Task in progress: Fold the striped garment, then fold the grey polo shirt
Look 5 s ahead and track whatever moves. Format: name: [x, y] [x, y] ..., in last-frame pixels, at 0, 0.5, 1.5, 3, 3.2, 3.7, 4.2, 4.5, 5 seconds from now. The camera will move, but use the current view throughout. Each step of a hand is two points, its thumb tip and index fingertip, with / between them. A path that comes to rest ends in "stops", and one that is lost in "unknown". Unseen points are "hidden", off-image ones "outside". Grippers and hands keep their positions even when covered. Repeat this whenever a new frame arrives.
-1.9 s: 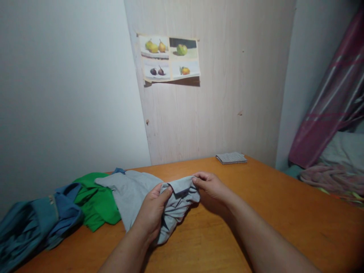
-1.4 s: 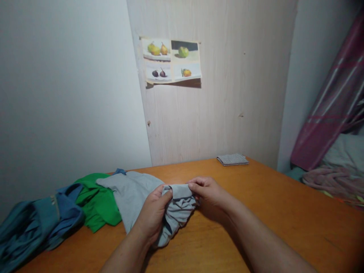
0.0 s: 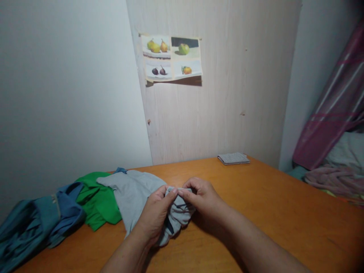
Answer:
grey polo shirt: [143, 195] [166, 203] [175, 217] [187, 174] [167, 202] [172, 234] [161, 205] [167, 156] [210, 155]
left hand: [179, 189]/[179, 193] [170, 184]/[172, 183] [157, 192]/[153, 195] [127, 130]/[129, 125] [124, 154]/[126, 152] [106, 197]/[112, 188] [84, 158]/[91, 171] outside/[49, 80] unknown
right hand: [181, 192]/[183, 195] [196, 188]/[195, 189] [196, 194]/[203, 186] [276, 96]/[264, 97] [220, 127]/[216, 129] [203, 219]/[211, 215] [232, 150]/[232, 151] [288, 108]/[287, 107] unknown

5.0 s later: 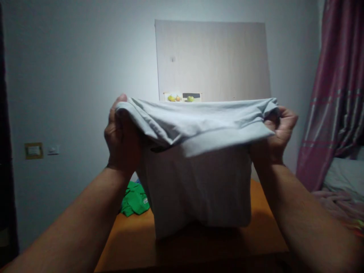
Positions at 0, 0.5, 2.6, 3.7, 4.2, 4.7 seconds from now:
grey polo shirt: [196, 163] [196, 215] [195, 241] [192, 241] [196, 238] [199, 235]
right hand: [269, 116]/[273, 112] [217, 167]/[219, 159] [235, 221]/[234, 210] [223, 210]/[224, 203] [224, 207]/[224, 202] [228, 192]/[228, 190]

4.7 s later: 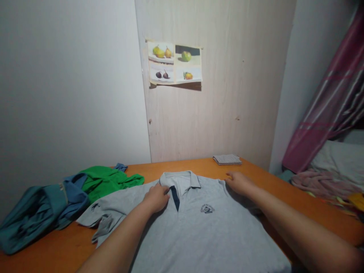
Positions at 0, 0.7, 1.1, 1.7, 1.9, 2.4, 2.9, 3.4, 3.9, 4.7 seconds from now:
grey polo shirt: [193, 229] [182, 226] [182, 227] [188, 225] [187, 224] [187, 223] [186, 224] [185, 225] [186, 225] [186, 229]
left hand: [168, 196]/[170, 192] [172, 194]/[172, 190] [170, 193]/[169, 190] [176, 199]/[180, 198] [177, 199]/[181, 198] [177, 199]/[181, 196] [182, 196]/[181, 198] [182, 200]/[180, 196] [183, 201]/[181, 192] [182, 202]/[177, 182]
right hand: [227, 179]/[226, 175] [179, 188]/[179, 189] [182, 187]/[183, 189] [200, 174]/[201, 178] [195, 180]/[201, 182] [191, 173]/[192, 175] [190, 179]/[190, 175] [188, 188]/[184, 185] [183, 185]/[180, 185] [182, 187]/[182, 185]

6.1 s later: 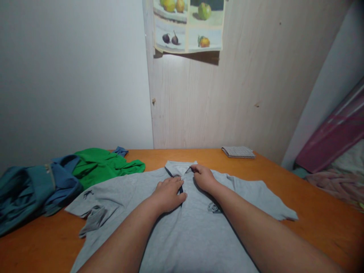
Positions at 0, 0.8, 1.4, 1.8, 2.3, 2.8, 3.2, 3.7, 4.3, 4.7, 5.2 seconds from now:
left hand: [185, 195]/[185, 182] [185, 196]/[184, 182] [184, 194]/[184, 182] [178, 192]/[185, 183] [179, 192]/[185, 183] [181, 193]/[183, 184] [181, 193]/[181, 183] [182, 193]/[182, 182] [182, 194]/[183, 185] [177, 191]/[179, 192] [178, 193]/[181, 193]
right hand: [196, 174]/[189, 169] [203, 172]/[198, 171] [192, 174]/[190, 176] [190, 191]/[188, 189] [189, 192]/[189, 191] [189, 191]/[188, 189] [190, 192]/[183, 184] [189, 191]/[184, 181] [190, 190]/[187, 183] [194, 193]/[191, 192] [193, 196]/[192, 194]

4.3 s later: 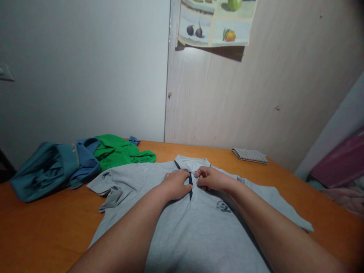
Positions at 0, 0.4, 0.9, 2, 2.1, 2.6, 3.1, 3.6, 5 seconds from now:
grey polo shirt: [195, 221] [194, 220] [193, 216] [193, 214] stops
left hand: [191, 187]/[191, 179] [186, 184]/[188, 186] [187, 187]/[189, 187] [189, 183]/[191, 184] [188, 183]/[191, 184] [191, 183]/[190, 184] [190, 183]/[190, 181] [187, 188]/[191, 186] [190, 186]/[192, 185]
right hand: [199, 186]/[195, 178] [202, 189]/[200, 187] [201, 191]/[200, 189] [197, 186]/[197, 184] [197, 186]/[197, 184] [197, 187]/[195, 186] [197, 188]/[196, 186] [200, 190]/[198, 188] [199, 186]/[198, 184]

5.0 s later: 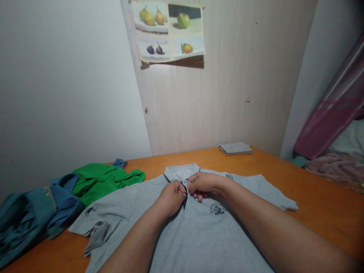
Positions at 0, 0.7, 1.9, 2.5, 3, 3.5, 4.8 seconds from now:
left hand: [183, 196]/[184, 195] [185, 197]/[185, 195] [184, 195]/[183, 193] [185, 193]/[180, 187] [185, 192]/[178, 187] [183, 194]/[177, 185] [179, 189]/[184, 185]
right hand: [191, 195]/[190, 193] [190, 193]/[188, 191] [190, 198]/[187, 195] [190, 197]/[187, 194] [189, 198]/[187, 194] [188, 196]/[186, 191] [191, 183]/[187, 180]

